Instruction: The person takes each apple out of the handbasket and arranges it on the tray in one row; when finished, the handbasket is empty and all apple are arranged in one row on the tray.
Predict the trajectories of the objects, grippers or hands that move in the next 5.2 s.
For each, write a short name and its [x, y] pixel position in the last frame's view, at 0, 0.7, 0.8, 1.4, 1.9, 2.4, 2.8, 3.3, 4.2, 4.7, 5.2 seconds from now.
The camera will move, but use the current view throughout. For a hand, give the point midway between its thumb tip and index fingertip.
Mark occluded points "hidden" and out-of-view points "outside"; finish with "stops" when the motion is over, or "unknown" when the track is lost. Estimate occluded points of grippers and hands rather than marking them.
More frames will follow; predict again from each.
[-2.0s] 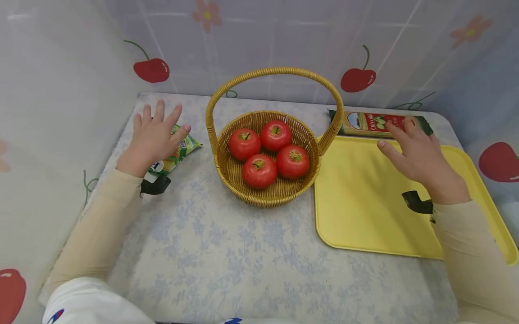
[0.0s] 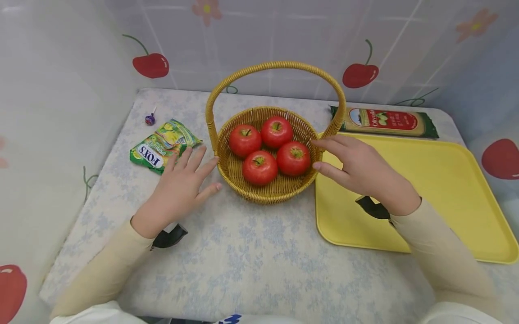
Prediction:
red apple: [259, 168] [259, 168] [259, 168] [259, 167] [255, 169] [250, 170] [250, 171] [250, 171] [251, 171] [257, 168] [279, 165]
left hand: [221, 172] [239, 181] [240, 181] [241, 183] [238, 185] stops
right hand: [315, 157] [278, 160] [274, 160] [260, 166] [253, 169] [248, 175] [248, 176] [249, 176] [248, 177] [254, 174] [280, 172]

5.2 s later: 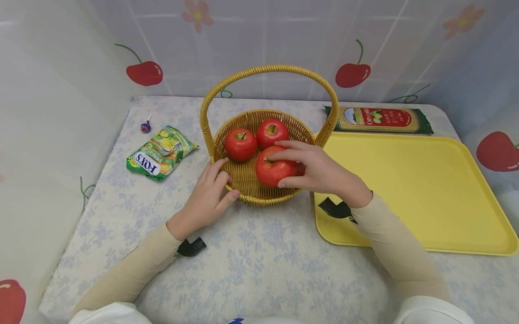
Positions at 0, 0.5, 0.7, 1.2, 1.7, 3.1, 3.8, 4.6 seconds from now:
red apple: [275, 167] [311, 168] [326, 167] [350, 156] [345, 147] [337, 147] stops
right hand: [276, 174] [315, 174] [331, 174] [355, 159] [348, 144] [339, 146] stops

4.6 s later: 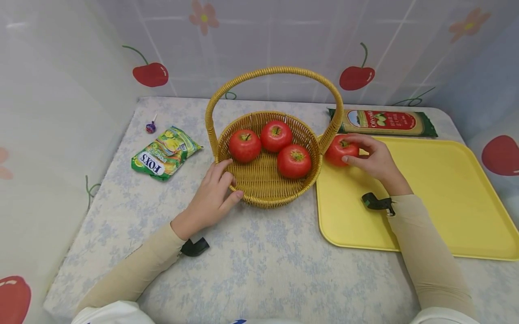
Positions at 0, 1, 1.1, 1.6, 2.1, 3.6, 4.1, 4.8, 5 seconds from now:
red apple: [294, 161] [294, 161] [294, 161] [294, 161] [294, 161] [294, 161] [292, 161] [286, 165] [284, 165]
right hand: [346, 148] [347, 147] [347, 147] [353, 142] [353, 142] [291, 159] [286, 157] [283, 161] [280, 165]

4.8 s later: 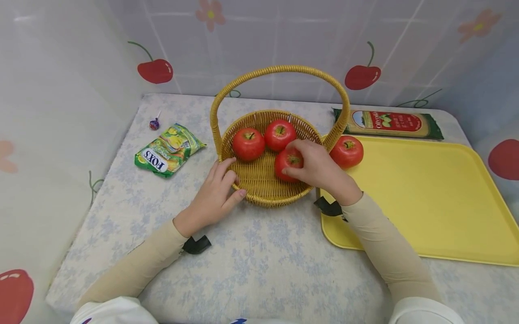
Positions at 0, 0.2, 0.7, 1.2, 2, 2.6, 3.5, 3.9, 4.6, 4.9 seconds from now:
red apple: [290, 165] [288, 165] [279, 171] stops
right hand: [287, 161] [284, 165] [276, 174] [274, 175] [273, 179] stops

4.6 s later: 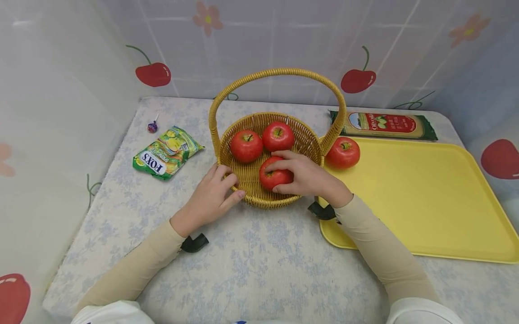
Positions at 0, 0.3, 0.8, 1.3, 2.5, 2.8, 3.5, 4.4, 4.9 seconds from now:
red apple: [276, 174] [276, 174] [277, 173] [281, 170] [347, 169] [374, 161] [383, 153] [378, 156] [377, 154]
right hand: [272, 181] [272, 181] [272, 181] [277, 179] [346, 177] [373, 165] [384, 150] [379, 151] [378, 151]

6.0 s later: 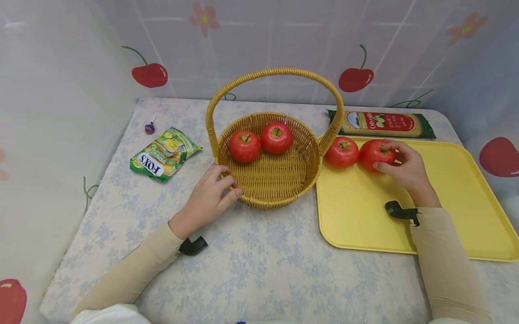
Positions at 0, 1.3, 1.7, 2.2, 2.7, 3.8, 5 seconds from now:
right hand: [379, 154] [389, 144] [386, 145] [361, 154] [312, 152] [279, 136] [265, 140]

